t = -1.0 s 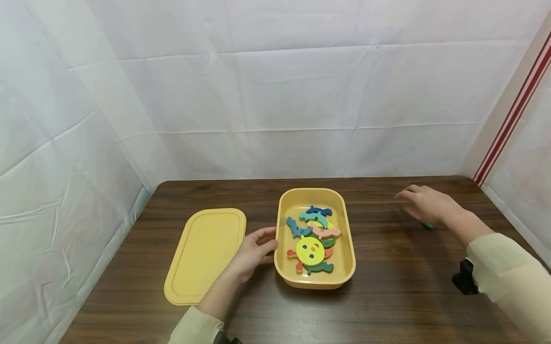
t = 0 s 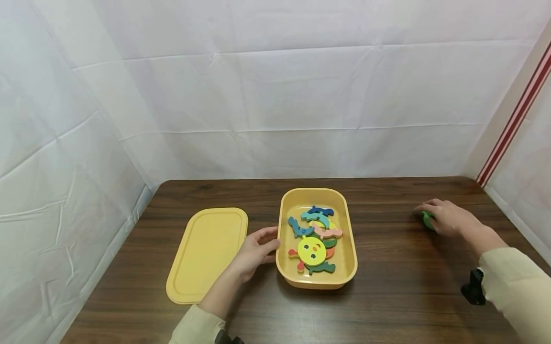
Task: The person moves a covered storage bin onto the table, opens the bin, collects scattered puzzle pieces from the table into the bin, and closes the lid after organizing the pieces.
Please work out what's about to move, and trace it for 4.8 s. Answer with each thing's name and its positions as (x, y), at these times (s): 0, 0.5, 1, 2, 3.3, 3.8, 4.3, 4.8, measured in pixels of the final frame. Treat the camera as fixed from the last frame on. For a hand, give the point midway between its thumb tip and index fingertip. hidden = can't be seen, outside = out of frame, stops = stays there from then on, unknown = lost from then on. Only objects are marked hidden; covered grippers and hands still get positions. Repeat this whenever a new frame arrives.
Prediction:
light green puzzle piece: (427, 220) (429, 223) (428, 222) (423, 222) (402, 220) (391, 218) (384, 218) (374, 221)
right hand: (409, 212) (415, 217) (413, 219) (414, 219) (394, 216) (383, 215) (377, 214) (366, 217)

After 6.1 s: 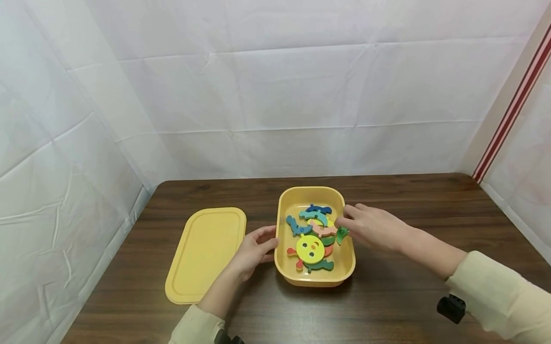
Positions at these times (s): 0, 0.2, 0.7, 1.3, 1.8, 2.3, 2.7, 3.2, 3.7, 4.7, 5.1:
light green puzzle piece: (342, 235) (335, 239) (324, 251) (319, 257) (326, 265) stops
left hand: (274, 230) (274, 230) (275, 230) (274, 230) (274, 230) (274, 230) (274, 230) (272, 229) (264, 228) (239, 225) (225, 227)
right hand: (336, 230) (329, 234) (318, 244) (314, 250) (311, 248) (308, 246) (306, 240) (304, 240) (298, 240) (275, 238) (262, 235)

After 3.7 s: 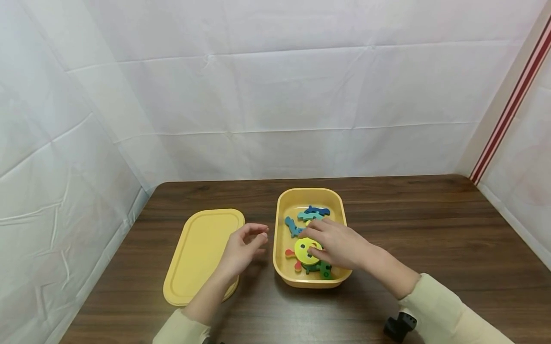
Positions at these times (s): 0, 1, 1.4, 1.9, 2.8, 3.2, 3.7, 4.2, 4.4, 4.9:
left hand: (263, 229) (237, 226) (224, 228) (201, 227) (176, 230) (174, 235) (176, 238) (178, 242) stops
right hand: (297, 241) (273, 239) (261, 236) (249, 234) (237, 232) (233, 240) (234, 248) (234, 251) (234, 252) (229, 251)

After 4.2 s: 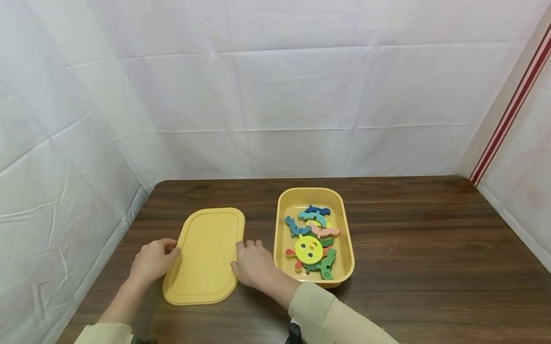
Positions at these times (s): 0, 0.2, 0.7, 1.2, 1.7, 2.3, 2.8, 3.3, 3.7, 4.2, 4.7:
yellow bin lid: (205, 255) (205, 255) (205, 255) (205, 254) (204, 255) (202, 254) (200, 249) (201, 244) (204, 241) (214, 234) hidden
left hand: (177, 242) (178, 243) (180, 242) (177, 242) (175, 246) (172, 247) (168, 242) (171, 238) (173, 233) (180, 225) unknown
right hand: (234, 251) (234, 251) (229, 250) (228, 245) (230, 241) (231, 239) (232, 231) (235, 226) (238, 223) (247, 218) unknown

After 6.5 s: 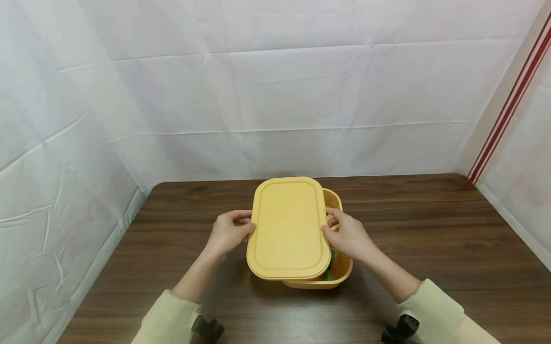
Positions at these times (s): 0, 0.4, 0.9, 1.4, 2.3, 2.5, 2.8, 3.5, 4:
yellow bin lid: (288, 227) (301, 228) (309, 229) (312, 232) stops
left hand: (251, 218) (261, 219) (268, 219) (271, 221) (271, 223) (271, 223) (270, 223) (274, 236) (275, 244)
right hand: (316, 216) (328, 217) (334, 217) (336, 220) (335, 223) (336, 223) (336, 223) (332, 236) (331, 247)

